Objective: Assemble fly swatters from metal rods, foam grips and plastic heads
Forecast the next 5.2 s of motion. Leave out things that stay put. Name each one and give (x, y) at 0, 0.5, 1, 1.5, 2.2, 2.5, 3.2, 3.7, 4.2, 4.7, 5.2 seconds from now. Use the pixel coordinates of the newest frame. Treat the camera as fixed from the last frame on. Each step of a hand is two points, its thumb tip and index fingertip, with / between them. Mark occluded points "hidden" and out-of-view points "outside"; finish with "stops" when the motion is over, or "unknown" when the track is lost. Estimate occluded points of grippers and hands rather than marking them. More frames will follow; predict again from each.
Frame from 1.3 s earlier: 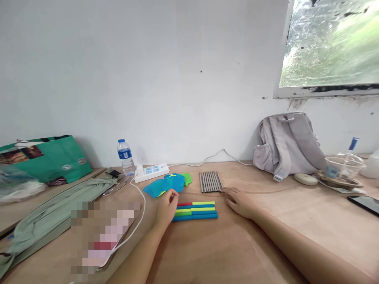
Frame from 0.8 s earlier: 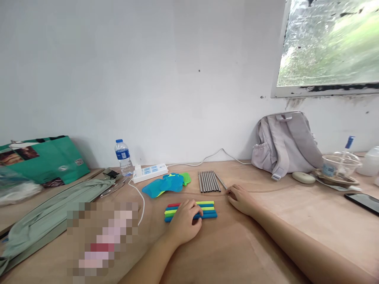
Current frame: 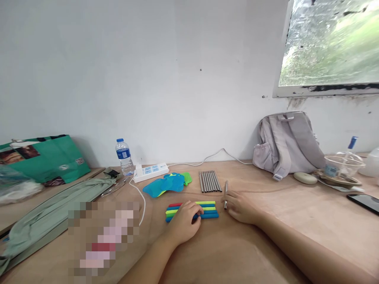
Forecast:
silver metal rod: (226, 195) (236, 207) (240, 209) (245, 216) (241, 218) (241, 218) (242, 215) (241, 215) (239, 210) stops
blue foam grip: (206, 215) (209, 216) (211, 217) (210, 217) (211, 218) (212, 219) (210, 215) (211, 217) (216, 220) (220, 221) (221, 222)
left hand: (197, 218)/(204, 218) (198, 218)/(204, 219) (198, 219)/(206, 221) (197, 219)/(206, 221) (197, 219)/(206, 221) (197, 220)/(206, 221) (194, 218)/(198, 218) (195, 218)/(199, 220) (202, 226)/(206, 230) (208, 230)/(214, 235) (210, 232)/(215, 232)
right hand: (233, 211)/(222, 206) (234, 215)/(227, 216) (231, 214)/(227, 215) (233, 218)/(230, 219) (232, 219)/(229, 219) (232, 223)/(227, 219) (266, 216)/(260, 216) (265, 217)/(260, 216) (257, 207)/(251, 207) (257, 201)/(251, 202) (256, 202)/(246, 202)

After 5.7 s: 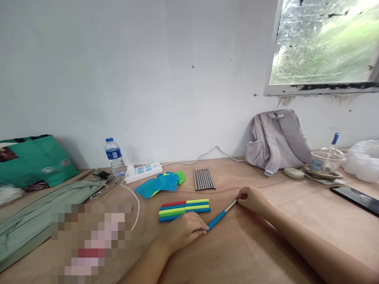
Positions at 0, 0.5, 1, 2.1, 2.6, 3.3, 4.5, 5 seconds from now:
silver metal rod: (232, 205) (233, 209) (232, 208) (235, 208) (238, 191) (250, 185) (248, 186) (216, 192)
blue foam grip: (216, 220) (225, 230) (229, 234) (232, 233) (228, 217) (245, 209) (244, 213) (235, 201)
blue plastic swatter head: (168, 182) (168, 182) (168, 182) (168, 182) (168, 182) (168, 182) (166, 183) (163, 175)
left hand: (208, 234)/(212, 233) (220, 249)/(224, 251) (230, 261)/(238, 245) (235, 259)/(241, 244) (226, 240)/(232, 232) (212, 220)/(217, 222) (160, 193)/(168, 184) (156, 183)/(154, 181)
right hand: (243, 200)/(237, 201) (240, 201)/(235, 203) (234, 197)/(237, 199) (236, 194)/(240, 196) (236, 177)/(235, 185) (246, 169)/(250, 183) (243, 183)/(245, 194) (229, 200)/(224, 200)

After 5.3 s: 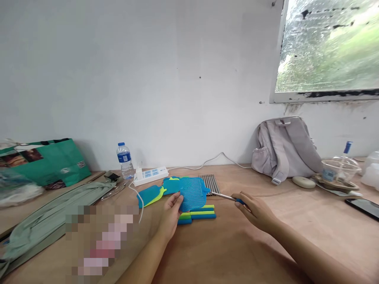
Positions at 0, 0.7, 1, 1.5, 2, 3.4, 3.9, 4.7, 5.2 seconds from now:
silver metal rod: (223, 196) (225, 199) (225, 204) (226, 214) (227, 217) (279, 195) stops
blue foam grip: (244, 204) (246, 201) (245, 204) (249, 211) (249, 214) hidden (304, 213) stops
blue plastic swatter head: (191, 194) (194, 199) (193, 208) (193, 217) (196, 221) (259, 182) stops
blue plastic swatter head: (148, 195) (148, 195) (148, 195) (148, 195) (148, 195) (148, 195) (152, 194) (163, 193) (167, 191)
left hand: (184, 197)/(182, 194) (186, 200)/(185, 195) (193, 213)/(191, 200) (199, 229)/(200, 217) (199, 225)/(207, 222) (157, 204)/(161, 198) (153, 203)/(158, 191) (165, 200)/(168, 194) (162, 202)/(169, 193)
right hand: (237, 203)/(230, 199) (240, 203)/(233, 199) (241, 207)/(234, 203) (240, 215)/(243, 217) (240, 217)/(243, 221) (288, 198)/(286, 199) (261, 194)/(260, 193) (223, 198)/(218, 193) (226, 195)/(226, 194)

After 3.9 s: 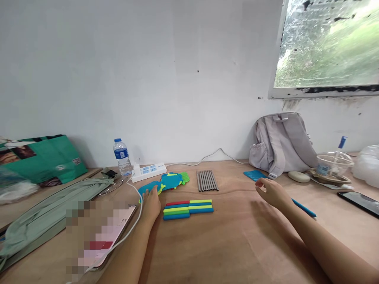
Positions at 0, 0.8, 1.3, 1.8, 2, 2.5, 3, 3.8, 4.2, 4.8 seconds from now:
silver metal rod: (215, 181) (214, 180) (219, 181) (239, 177) (245, 176) (225, 198) (230, 203) (236, 209) (232, 208) (235, 194)
blue plastic swatter head: (150, 189) (162, 188) (165, 187) (162, 174) (174, 183) (185, 204) (186, 208) (191, 218) (190, 213) (199, 177)
left hand: (152, 199)/(156, 187) (163, 196)/(166, 189) (161, 197)/(168, 188) (159, 183)/(159, 180) (165, 183)/(164, 181) (178, 189)/(177, 187) (184, 192)/(181, 189) (201, 213)/(201, 203) (200, 214)/(204, 207) (167, 188)/(173, 192)
right hand: (258, 188)/(257, 188) (221, 193)/(216, 188) (224, 190)/(224, 189) (240, 184)/(237, 184) (246, 187)/(242, 190) (239, 203)/(243, 209) (243, 205)/(244, 208) (243, 210)/(253, 216) (239, 209)/(250, 216) (245, 198)/(249, 211)

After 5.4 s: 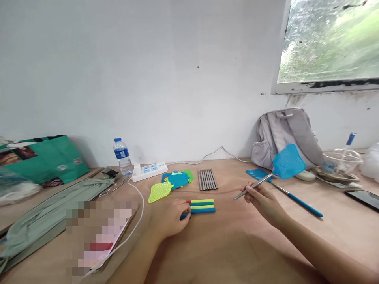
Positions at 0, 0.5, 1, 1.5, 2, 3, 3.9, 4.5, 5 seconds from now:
silver metal rod: (252, 187) (246, 196) (238, 206) (238, 209) (237, 208) (242, 236) (210, 185) (225, 204) (224, 205)
blue plastic swatter head: (288, 162) (305, 190) (283, 185) (285, 189) (285, 190) (294, 229) (222, 156) (248, 180) (248, 182)
blue foam grip: (182, 216) (183, 219) (183, 222) (203, 226) (205, 220) (222, 240) (204, 204) (211, 216) (211, 217)
left hand: (187, 214)/(189, 216) (186, 221)/(184, 222) (184, 223)/(182, 224) (206, 227)/(208, 225) (209, 222)/(214, 218) (226, 242)/(228, 247) (204, 200)/(210, 210) (215, 214)/(218, 222) (214, 214)/(216, 223)
right hand: (249, 186)/(250, 188) (254, 183)/(245, 194) (241, 193)/(246, 202) (253, 188)/(248, 204) (246, 196)/(246, 204) (240, 222)/(244, 246) (224, 220)/(226, 214) (257, 179)/(258, 192) (254, 182)/(260, 199)

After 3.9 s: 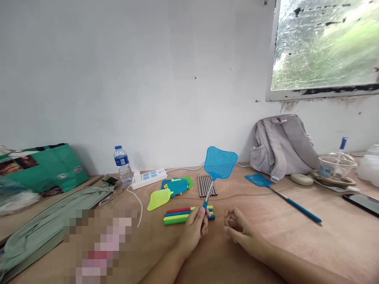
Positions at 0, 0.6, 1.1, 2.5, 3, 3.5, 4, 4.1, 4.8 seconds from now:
silver metal rod: (209, 192) (223, 211) (223, 211) (278, 193) stops
blue plastic swatter head: (220, 163) (246, 186) (246, 187) (258, 179) stops
blue foam grip: (203, 211) (211, 224) (210, 224) hidden hidden (303, 209) stops
silver metal rod: (214, 187) (214, 187) (214, 187) (214, 187) (214, 187) (214, 187) (214, 181) (215, 180) (225, 191)
left hand: (203, 207)/(209, 217) (214, 221)/(217, 229) (213, 221)/(215, 231) (197, 214)/(200, 220) (182, 204)/(185, 209) (203, 219)/(206, 217) (202, 221)/(206, 219) (202, 222)/(207, 220) (193, 204)/(197, 203)
right hand: (223, 227)/(225, 221) (254, 185)/(257, 198) (252, 188)/(258, 205) (282, 193)/(283, 191) (282, 195)/(279, 192) (223, 195)/(217, 194) (222, 193)/(216, 195) (223, 193)/(217, 195) (227, 205)/(221, 207)

